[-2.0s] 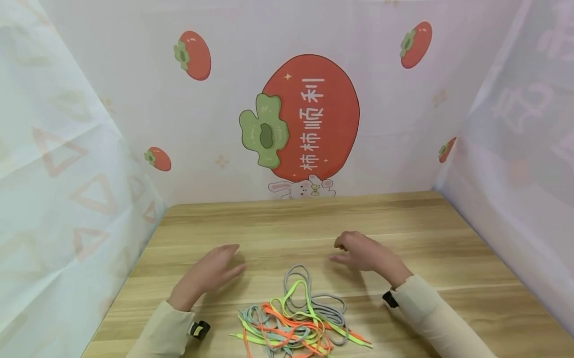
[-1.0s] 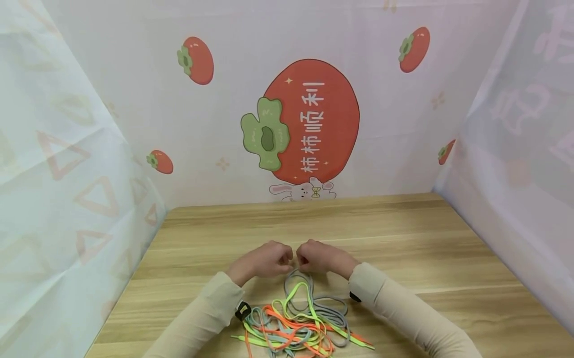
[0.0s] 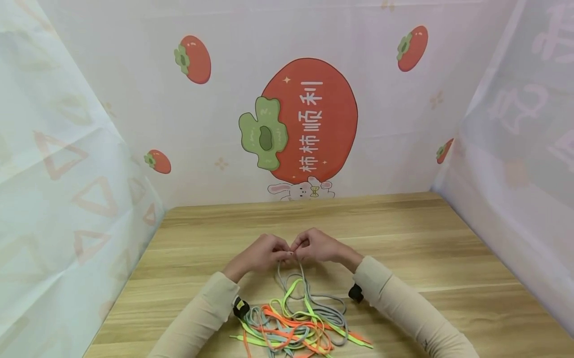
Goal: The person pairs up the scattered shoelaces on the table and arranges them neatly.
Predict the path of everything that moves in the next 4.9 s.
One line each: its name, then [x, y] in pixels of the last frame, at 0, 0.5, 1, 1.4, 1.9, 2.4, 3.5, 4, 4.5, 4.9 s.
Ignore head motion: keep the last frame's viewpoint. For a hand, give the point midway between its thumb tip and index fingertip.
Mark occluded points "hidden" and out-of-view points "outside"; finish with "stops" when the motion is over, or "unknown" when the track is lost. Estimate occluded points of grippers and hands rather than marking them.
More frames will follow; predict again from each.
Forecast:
gray shoelace: [292, 255] [289, 254] [288, 248] [286, 245] [285, 241] [286, 236] [289, 230] [289, 231] [290, 236] [292, 237]
left hand: [287, 258] [279, 259] [266, 255] [250, 254] [233, 253] [215, 251] [181, 244] [171, 248] [160, 253] [158, 252]
right hand: [289, 256] [292, 256] [301, 251] [312, 246] [327, 239] [345, 231] [389, 222] [406, 221] [415, 223] [421, 225]

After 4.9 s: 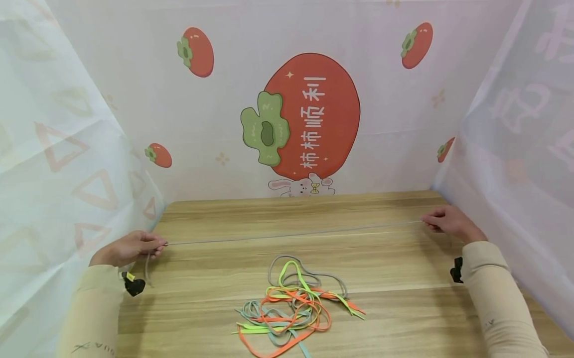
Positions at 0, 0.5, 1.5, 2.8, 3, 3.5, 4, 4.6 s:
gray shoelace: [305, 271] [305, 271] [305, 271] [305, 271] [305, 271] [305, 271] [296, 263] [296, 259]
left hand: [159, 247] [164, 246] [173, 250] [249, 243] [259, 246] [278, 252] [286, 257] [293, 259]
right hand: [421, 223] [426, 229] [423, 231] [324, 245] [312, 251] [301, 265] [301, 266] [296, 262]

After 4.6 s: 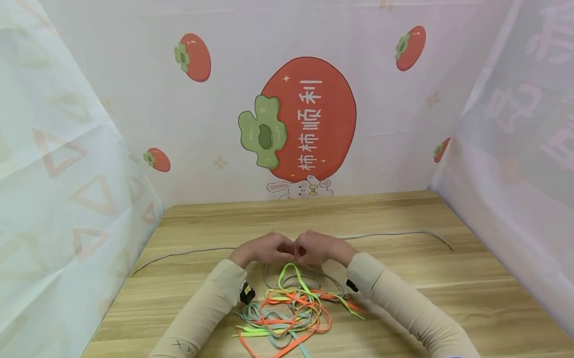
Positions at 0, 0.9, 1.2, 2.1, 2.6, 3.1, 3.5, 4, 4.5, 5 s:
gray shoelace: [295, 261] [293, 252] [294, 251] [299, 253] [301, 253] [302, 253] [301, 252] [297, 249] stops
left hand: [292, 261] [287, 257] [283, 258] [271, 260] [262, 264] [251, 265] [239, 268] [221, 265] [206, 264] [191, 263]
right hand: [295, 263] [292, 255] [296, 254] [320, 254] [334, 253] [348, 249] [362, 245] [378, 239] [390, 239] [400, 236]

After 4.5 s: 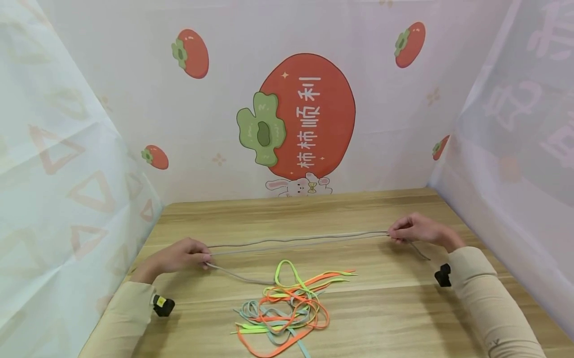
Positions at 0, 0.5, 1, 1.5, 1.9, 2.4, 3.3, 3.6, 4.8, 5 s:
left hand: [204, 262] [190, 261] [174, 263] [159, 262] [149, 266] [146, 262] [154, 254] [156, 254] [186, 249] [202, 249]
right hand: [389, 236] [399, 233] [406, 233] [411, 234] [420, 236] [424, 236] [420, 234] [420, 234] [406, 224] [394, 225]

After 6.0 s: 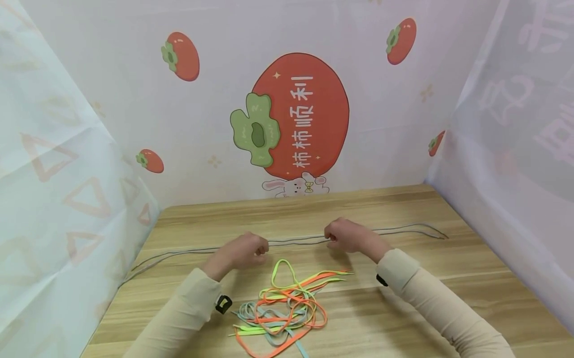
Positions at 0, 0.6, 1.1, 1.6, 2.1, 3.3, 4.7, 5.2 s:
neon yellow shoelace: [286, 275] [286, 275] [288, 265] [289, 264] [291, 260] [290, 256] stops
left hand: [260, 258] [276, 266] [281, 263] [287, 261] [285, 260] [263, 261] [237, 263] [232, 263]
right hand: [327, 245] [304, 259] [295, 265] [289, 269] [293, 263] [309, 262] [346, 251] [354, 248]

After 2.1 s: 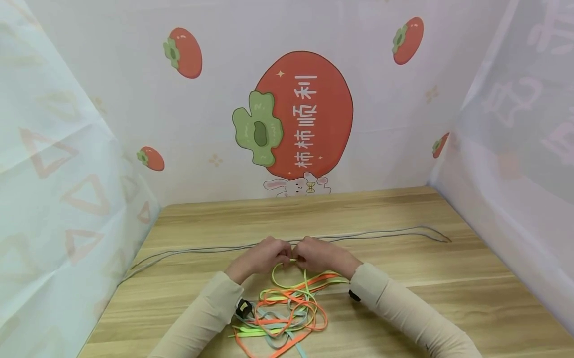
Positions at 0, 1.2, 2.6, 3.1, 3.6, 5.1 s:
neon yellow shoelace: [292, 262] [291, 258] [291, 256] [290, 253] [292, 252] [295, 250]
left hand: [286, 261] [264, 261] [237, 263] [233, 263] [218, 263] [186, 265]
right hand: [294, 265] [311, 263] [348, 253] [356, 250] [367, 247] [399, 243]

